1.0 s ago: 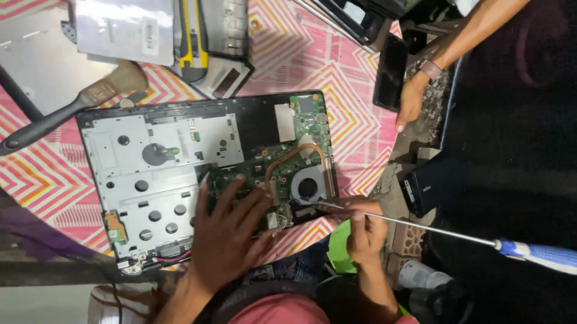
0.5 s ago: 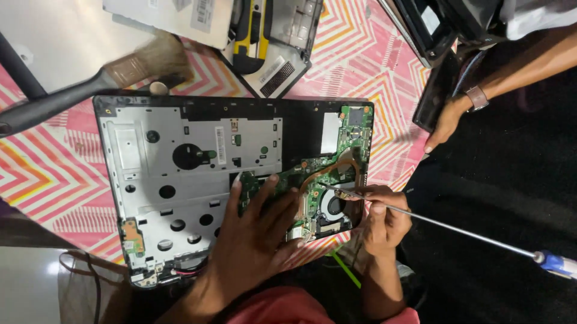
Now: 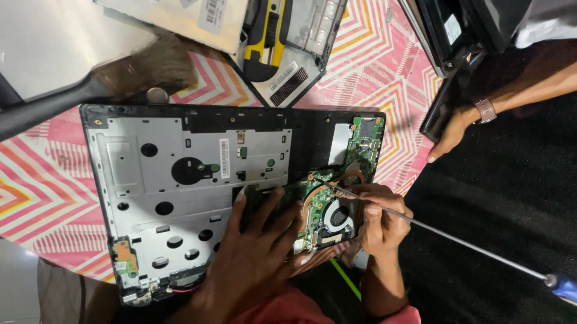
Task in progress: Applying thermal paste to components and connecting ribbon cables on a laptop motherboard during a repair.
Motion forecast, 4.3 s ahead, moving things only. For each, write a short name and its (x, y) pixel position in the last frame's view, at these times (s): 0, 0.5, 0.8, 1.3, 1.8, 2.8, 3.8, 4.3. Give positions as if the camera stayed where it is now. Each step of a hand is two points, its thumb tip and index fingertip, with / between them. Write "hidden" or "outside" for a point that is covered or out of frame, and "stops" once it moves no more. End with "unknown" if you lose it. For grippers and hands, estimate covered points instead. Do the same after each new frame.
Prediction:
long screwdriver with blue and white handle: (473, 248) (466, 249) (466, 252) (451, 261) (448, 259) (443, 258) (450, 173) (446, 178)
left hand: (303, 257)/(302, 219) (307, 257)/(302, 221) (306, 258)/(302, 219) (307, 258)/(301, 221) (307, 258)/(298, 223) (304, 260)/(299, 223) (396, 216)/(395, 206) (393, 214)/(374, 215)
right hand: (373, 207)/(367, 198) (366, 207)/(361, 197) (364, 206)/(359, 197) (361, 207)/(356, 199) (357, 203)/(354, 201) (353, 202)/(352, 203) (360, 198)/(365, 205) (379, 214)/(372, 223)

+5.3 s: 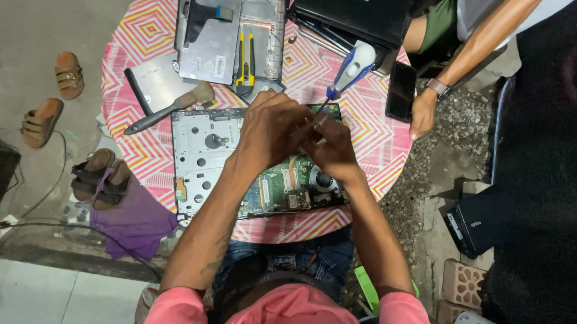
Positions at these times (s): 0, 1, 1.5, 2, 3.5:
long screwdriver with blue and white handle: (334, 92) (333, 97) (334, 103) (330, 102) (365, 122)
left hand: (313, 126)/(308, 124) (315, 133)/(315, 120) (327, 133)/(321, 110) (316, 135)/(313, 118) (270, 172)/(270, 156)
right hand: (299, 135)/(303, 135) (372, 82)/(354, 51) (347, 71)/(363, 65) (373, 90)/(354, 60) (355, 119)/(387, 100)

